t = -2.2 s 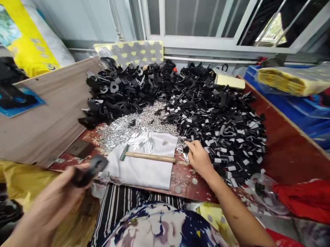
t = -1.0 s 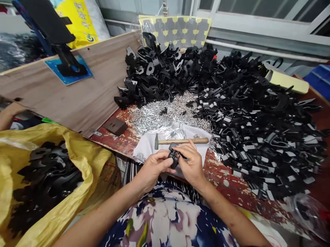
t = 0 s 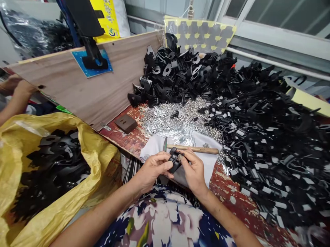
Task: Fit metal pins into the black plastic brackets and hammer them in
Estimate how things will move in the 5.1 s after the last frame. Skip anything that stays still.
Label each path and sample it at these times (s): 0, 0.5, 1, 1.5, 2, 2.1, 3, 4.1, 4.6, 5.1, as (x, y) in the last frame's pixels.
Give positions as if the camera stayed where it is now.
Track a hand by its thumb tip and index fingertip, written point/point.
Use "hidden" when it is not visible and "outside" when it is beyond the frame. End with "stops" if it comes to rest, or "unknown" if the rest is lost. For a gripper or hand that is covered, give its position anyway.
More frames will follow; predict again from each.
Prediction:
black plastic bracket: (175, 159) (168, 153) (169, 152) (170, 152) (170, 151) (170, 152) (173, 160) (175, 164) (174, 161) (175, 159)
small black plastic clip: (175, 158) (169, 156) (167, 157) (168, 157) (168, 156) (168, 156) (171, 167) (170, 166) (169, 166) hidden
left hand: (175, 164)/(175, 167) (170, 158)/(171, 161) (171, 158)/(166, 161) (169, 157)/(167, 160) (169, 158)/(167, 158) (171, 158)/(168, 158) (176, 170)/(168, 174) (172, 167)/(166, 172) (170, 156)/(171, 162) (171, 156)/(172, 161)
right hand: (180, 158)/(173, 154) (176, 155)/(165, 152) (182, 127)/(178, 128) (210, 141)/(206, 138) (203, 151)/(202, 152) (203, 147)/(202, 150) (197, 171)/(196, 169) (192, 161)/(189, 164) (182, 164)/(182, 166) (174, 165)/(171, 168)

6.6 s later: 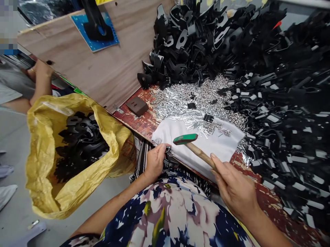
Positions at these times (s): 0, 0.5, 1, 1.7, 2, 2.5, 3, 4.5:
wooden-handled hammer: (203, 156) (203, 145) (213, 153) stops
black plastic bracket: (168, 152) (140, 147) hidden hidden hidden hidden hidden hidden
black plastic bracket: hidden hidden (203, 78) (173, 136) (168, 139) (197, 140) (197, 148) (202, 143)
small black plastic clip: (192, 106) (192, 106) (192, 106) (192, 104) (199, 104) (196, 141) (193, 149) (199, 147)
left hand: (164, 146)/(170, 150) (135, 147)/(135, 142) (135, 151)/(139, 145) (173, 139)/(170, 143) (164, 134)/(167, 140) (200, 145)/(197, 149) (201, 151)/(198, 155) (205, 149)/(197, 155)
right hand: (212, 170)/(206, 154) (208, 152)/(203, 145) (201, 79)/(205, 75) (189, 105)/(190, 105) (201, 107)/(198, 102) (207, 139)/(200, 134) (200, 151)/(192, 146) (205, 152)/(203, 149)

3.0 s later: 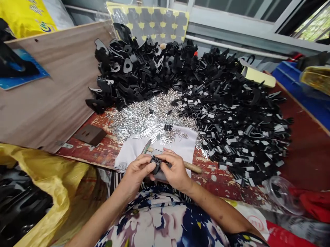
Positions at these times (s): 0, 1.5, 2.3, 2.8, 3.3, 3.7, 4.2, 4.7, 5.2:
wooden-handled hammer: (173, 158) (173, 158) (173, 158) (173, 158) (173, 158) (173, 158) (173, 158) (173, 158) (166, 160)
black plastic bracket: (156, 161) (159, 154) (145, 158) (143, 157) (145, 156) (145, 156) (145, 158) (138, 160) (136, 172)
small black plastic clip: (155, 162) (160, 158) (140, 163) (142, 163) (144, 163) (146, 164) (146, 165) (137, 162) hidden
metal pin: hidden hidden (165, 144) (147, 155) (142, 158) (142, 159) (142, 159) (139, 164) (136, 168)
left hand: (157, 163)/(159, 166) (161, 159)/(158, 167) (143, 161)/(139, 169) (137, 151)/(143, 159) (140, 153)/(144, 159) (140, 153)/(144, 158) (140, 155)/(144, 159) (137, 170)/(132, 165) (132, 167)/(139, 168)
right hand: (161, 162)/(152, 159) (163, 161)/(159, 160) (163, 147)/(164, 150) (152, 157)/(146, 158) (148, 158)/(141, 161) (148, 159)/(143, 163) (147, 159)/(145, 163) (142, 163)/(141, 164) (173, 162)/(171, 157)

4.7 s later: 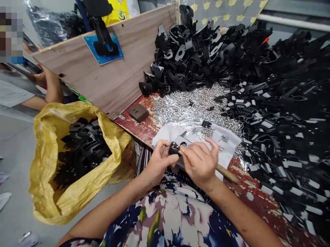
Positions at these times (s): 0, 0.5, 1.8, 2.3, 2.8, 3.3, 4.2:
wooden-handled hammer: (209, 162) (200, 157) (194, 154) (202, 160) stops
black plastic bracket: (178, 148) (168, 157) (103, 148) hidden hidden hidden hidden
bunch of black plastic brackets: (181, 55) (181, 55) (181, 55) (187, 54) (189, 57) (181, 72) (182, 79)
metal pin: (179, 151) (169, 154) hidden hidden hidden hidden hidden
left hand: (178, 156)/(171, 149) (167, 151)/(171, 155) (121, 144)/(129, 140) (175, 39)/(171, 34) (187, 31)/(180, 43) (184, 53)/(182, 55) (172, 75)/(176, 57)
right hand: (183, 151)/(180, 152) (206, 161)/(204, 155) (197, 162)/(193, 154) (211, 79)/(207, 82) (203, 23)/(205, 32) (193, 56)/(196, 63) (205, 90)/(202, 84)

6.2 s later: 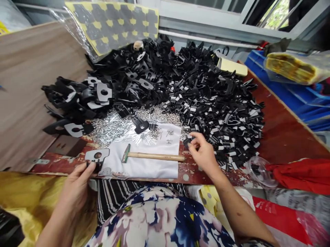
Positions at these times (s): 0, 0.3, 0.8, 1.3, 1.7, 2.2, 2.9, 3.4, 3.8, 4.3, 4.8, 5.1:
black plastic bracket: hidden (98, 163) (123, 164) (147, 155) (146, 157) (145, 153) (140, 152) (138, 153) (135, 151) (133, 149) (132, 155) (126, 158)
small black plastic clip: (188, 141) (171, 152) (169, 152) (160, 148) (148, 153) (145, 156) (140, 156) (139, 156) (134, 154) (137, 155) (132, 164) (128, 166)
right hand: (190, 144)/(188, 138) (175, 152)/(167, 151) (172, 153)/(164, 153) (155, 147)/(154, 149) (155, 151)/(145, 148) (151, 160)/(140, 153) (172, 135)/(170, 135) (150, 132)/(149, 130) (158, 114)/(163, 116) (157, 137)/(155, 137) (144, 160)/(135, 162) (143, 160)/(134, 158)

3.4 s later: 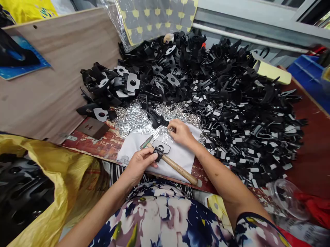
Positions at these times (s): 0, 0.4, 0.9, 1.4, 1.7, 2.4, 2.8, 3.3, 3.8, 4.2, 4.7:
black plastic bracket: (160, 150) (157, 147) (157, 146) (157, 151) (150, 153) (139, 149) (143, 150) (136, 150) (137, 148) (136, 145) (137, 159)
small black plastic clip: (158, 152) (154, 149) (158, 151) (153, 159) (148, 161) (134, 157) (137, 157) (129, 156) (135, 155) hidden hidden
metal pin: hidden hidden hidden hidden hidden hidden hidden (164, 125) (133, 151) (130, 152) (134, 151)
left hand: (159, 154)/(157, 157) (154, 149)/(154, 151) (159, 154)/(159, 154) (165, 160)/(158, 168) (155, 161)/(148, 169) (134, 152)/(132, 159) (137, 152)/(135, 158) (122, 146)/(131, 150) (131, 146)/(135, 150) (133, 147)/(130, 156) (136, 150)/(138, 154)
right hand: (169, 129)/(169, 128) (183, 113)/(186, 116) (179, 137)/(177, 137) (165, 158)/(156, 158) (163, 157)/(155, 154) (170, 129)/(164, 129) (171, 130)/(167, 133) (169, 126)/(163, 128) (141, 151)/(135, 154) (131, 158)/(134, 165) (138, 155)/(137, 158)

